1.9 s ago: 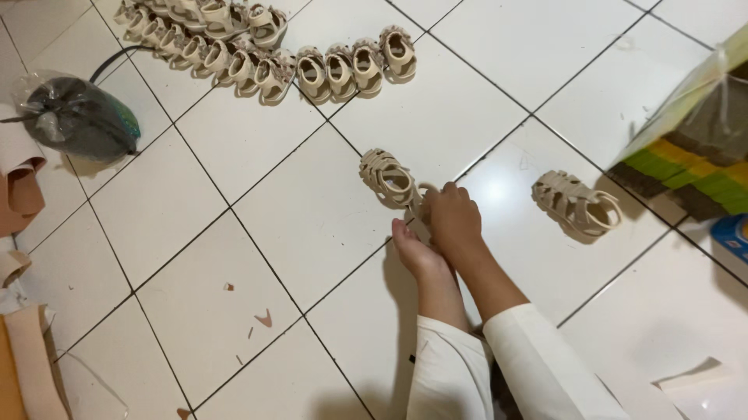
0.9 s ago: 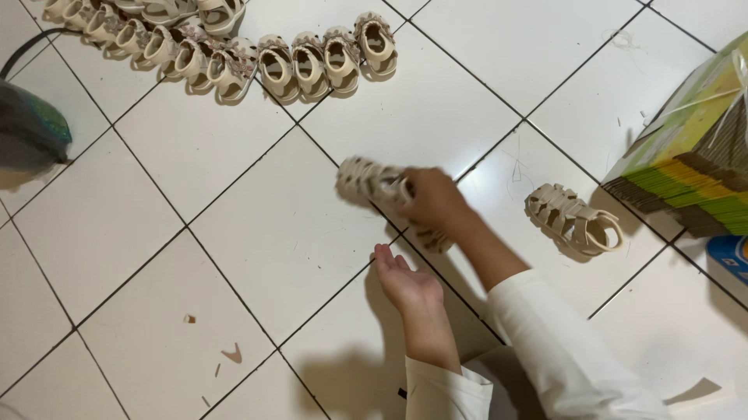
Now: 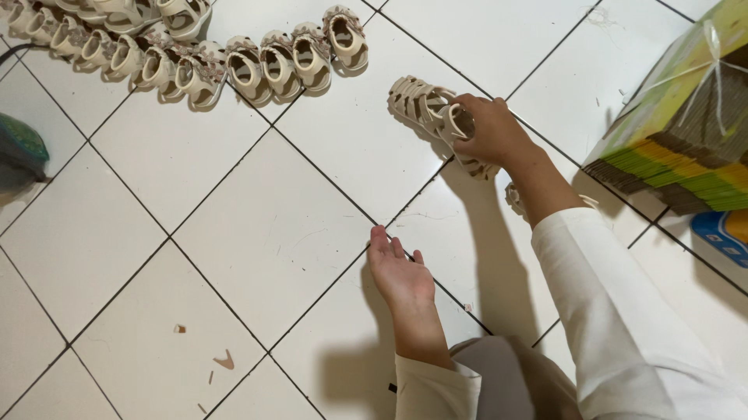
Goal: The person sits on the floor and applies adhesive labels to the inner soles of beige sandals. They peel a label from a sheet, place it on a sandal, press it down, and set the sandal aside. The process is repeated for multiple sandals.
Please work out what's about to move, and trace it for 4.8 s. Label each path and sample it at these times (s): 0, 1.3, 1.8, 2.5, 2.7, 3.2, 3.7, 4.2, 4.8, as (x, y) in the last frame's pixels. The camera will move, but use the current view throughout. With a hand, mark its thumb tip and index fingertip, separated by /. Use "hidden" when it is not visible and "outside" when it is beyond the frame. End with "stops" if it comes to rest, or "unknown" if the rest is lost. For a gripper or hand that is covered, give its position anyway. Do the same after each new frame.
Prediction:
beige sandal: (421, 105) (445, 126) stops
beige sandal: (466, 140) (482, 166) stops
beige sandal: hidden outside outside outside outside (730, 358) (706, 354) (710, 360) (712, 364)
left hand: (372, 241)/(375, 227) (640, 350)/(645, 341) (704, 378)/(704, 366) outside outside (709, 336)/(695, 325) (704, 335)/(677, 333) (717, 345)/(677, 329) (717, 348)/(683, 336)
right hand: (455, 149)/(452, 100) outside outside outside outside outside/(704, 416) outside/(695, 411) outside/(706, 418) outside

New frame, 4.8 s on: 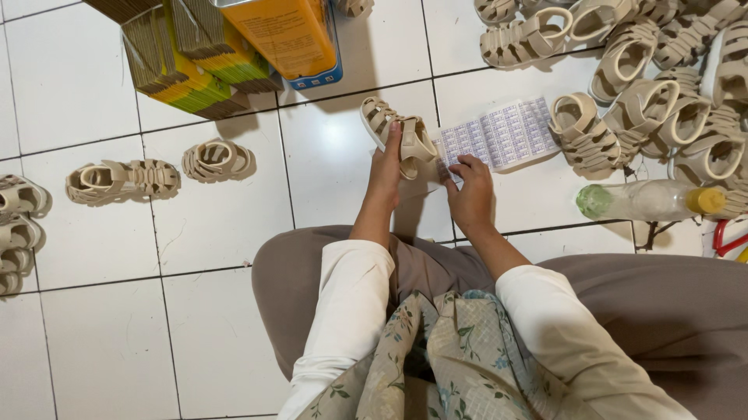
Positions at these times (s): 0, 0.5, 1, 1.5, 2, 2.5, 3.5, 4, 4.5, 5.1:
beige sandal: (400, 136) (411, 136) (414, 135) (415, 135) (412, 135) (434, 140) (422, 140) (420, 138) (416, 138) (413, 137)
sheet of adhesive labels: (491, 140) (494, 136) (494, 133) (495, 130) (494, 129) (501, 128) (497, 124) (494, 117) stops
left hand: (393, 126)/(403, 131) (404, 126)/(416, 134) (411, 125)/(418, 130) (411, 123)/(424, 128) (409, 123)/(419, 130) (426, 128)/(449, 141) (413, 126)/(437, 134) (410, 126)/(434, 132) (406, 126)/(432, 133) (403, 124)/(427, 133)
right hand: (446, 182)/(451, 171) (446, 180)/(456, 171) (452, 176)/(457, 168) (453, 175)/(456, 167) (454, 175)/(456, 167) (457, 173)/(461, 170) (461, 175)/(462, 166) (461, 173)/(458, 164) (451, 176)/(456, 166) (447, 175)/(461, 158)

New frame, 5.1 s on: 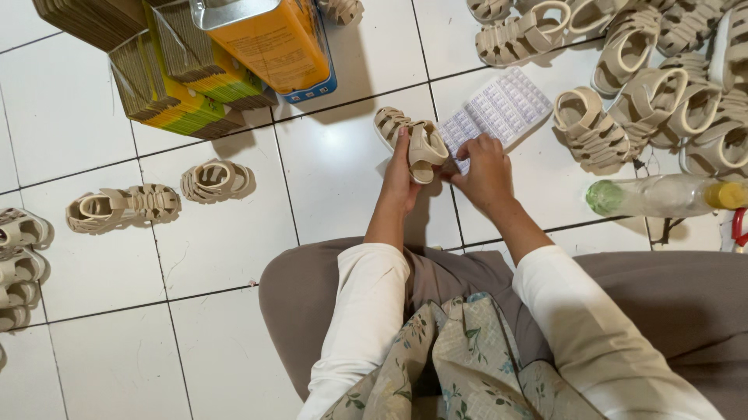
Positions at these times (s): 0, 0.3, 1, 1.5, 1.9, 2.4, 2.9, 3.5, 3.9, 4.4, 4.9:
beige sandal: (411, 141) (428, 130) (423, 132) (431, 136) (428, 136) (425, 134) (440, 128) (362, 105) (120, 322) (109, 383) (100, 390)
left hand: (400, 129)/(426, 135) (392, 130)/(441, 123) (383, 134)/(434, 123) (393, 133)/(442, 125) (391, 135)/(440, 125) (385, 132)/(435, 123) (402, 123)/(442, 116) (354, 103)/(357, 113) (139, 301)/(134, 321) (128, 374)/(102, 384) (101, 368)/(91, 393)
right hand: (448, 177)/(462, 160) (488, 140)/(483, 119) (496, 142)/(478, 131) (468, 153)/(447, 140) (460, 151)/(443, 139) (470, 162)/(434, 142) (447, 155)/(434, 143) (480, 142)/(476, 103) (453, 148)/(444, 133) (441, 139)/(435, 127) (491, 112)/(481, 99)

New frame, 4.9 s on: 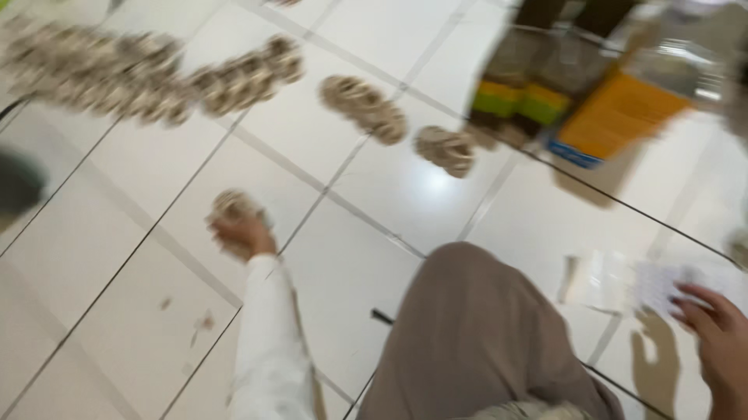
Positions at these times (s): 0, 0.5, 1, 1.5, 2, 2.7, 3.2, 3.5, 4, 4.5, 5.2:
beige sandal: hidden outside outside (747, 348) (707, 268) (634, 223) (645, 235) (648, 243) (643, 241) (640, 242) (605, 215)
sheet of adhesive labels: (660, 287) (660, 287) (660, 287) (660, 287) (660, 287) (675, 310) (696, 312) stops
left hand: (233, 196)/(208, 205) (529, 166)/(510, 138) (612, 249)/(619, 237) (698, 342)/(733, 297) (679, 278)/(667, 231) (590, 206)/(615, 207) (606, 209)/(662, 228) (608, 217)/(660, 234) (605, 218)/(649, 225) (607, 216)/(659, 230) (560, 194)/(589, 202)
right hand: (688, 303)/(682, 286) (744, 356)/outside outside (724, 333)/(692, 308) (664, 306)/(664, 288) (605, 292)/(610, 285) (637, 279)/(658, 269) (697, 298)/(691, 275) (675, 278)/(674, 256) (678, 286)/(662, 263) (597, 249)/(599, 230)

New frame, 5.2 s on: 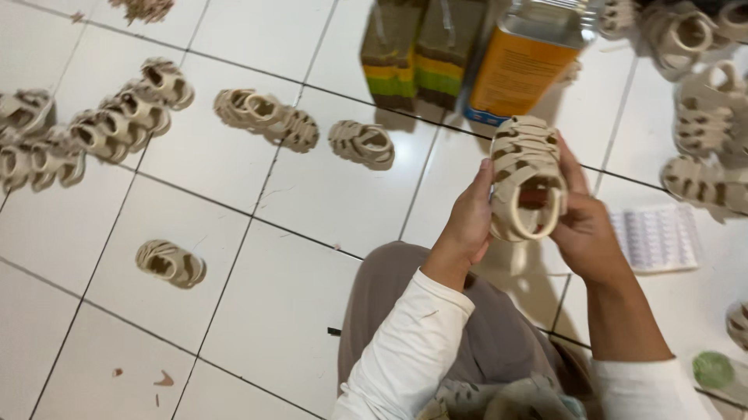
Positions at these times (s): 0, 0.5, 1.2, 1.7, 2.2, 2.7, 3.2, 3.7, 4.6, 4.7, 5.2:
beige sandal: (526, 177) (435, 161) (405, 158) (407, 146) (417, 147) (420, 155) stops
beige sandal: outside outside outside outside outside outside outside (638, 235) (561, 152) (532, 151) (564, 182)
sheet of adhesive labels: (649, 239) (649, 239) (649, 239) (649, 239) (649, 239) (649, 239) (649, 239) (649, 239) (614, 240) (615, 238) (622, 266)
left hand: (482, 162)/(516, 160) (365, 147)/(344, 137) (377, 159)/(357, 139) (385, 151)/(357, 128) (373, 141)/(344, 127) (528, 181)/(514, 145) (549, 273)/(553, 253) (558, 206)/(585, 224) (542, 204)/(497, 146) (508, 190)/(477, 140) (520, 189)/(525, 165)
right hand: (524, 217)/(520, 198) (435, 173)/(436, 163) (404, 175)/(401, 163) (407, 164)/(400, 143) (426, 169)/(427, 142) (719, 291)/outside outside (652, 291)/(636, 281) (591, 264)/(587, 251) (574, 260)/(572, 245) (570, 253)/(593, 240)

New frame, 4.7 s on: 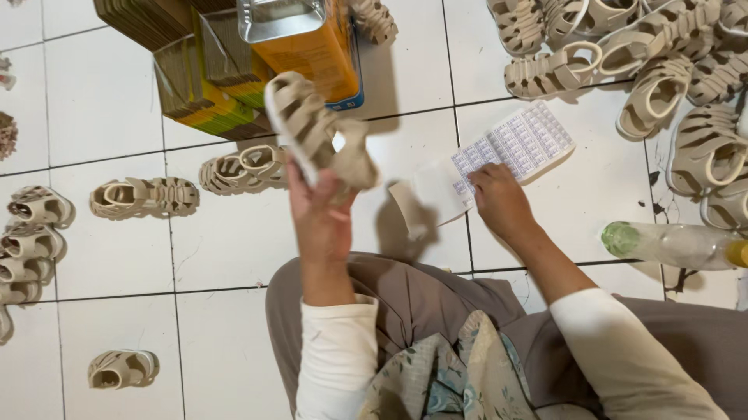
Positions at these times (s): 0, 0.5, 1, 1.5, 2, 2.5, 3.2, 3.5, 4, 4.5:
beige sandal: (318, 131) (366, 143) (365, 146) (362, 145) (366, 146) (392, 151) (451, 163) (450, 164) (441, 160) (461, 150)
sheet of adhesive labels: (503, 152) (524, 173) (524, 171) (528, 169) (533, 169) (543, 160) stops
left hand: (329, 172)/(300, 134) (343, 165)/(356, 136) (348, 164)/(355, 138) (345, 165)/(353, 140) (348, 165)/(357, 139) (354, 157)/(406, 137) (415, 164)/(453, 155) (413, 165)/(451, 156) (408, 161)/(449, 150) (469, 179)/(448, 146)
right hand: (477, 189)/(469, 176) (474, 183)/(488, 161) (477, 184)/(489, 173) (489, 176)/(489, 159) (490, 178)/(492, 177) (478, 166)/(485, 150) (485, 181)/(469, 163) (486, 180)/(466, 161) (483, 185)/(454, 172) (478, 192)/(466, 159)

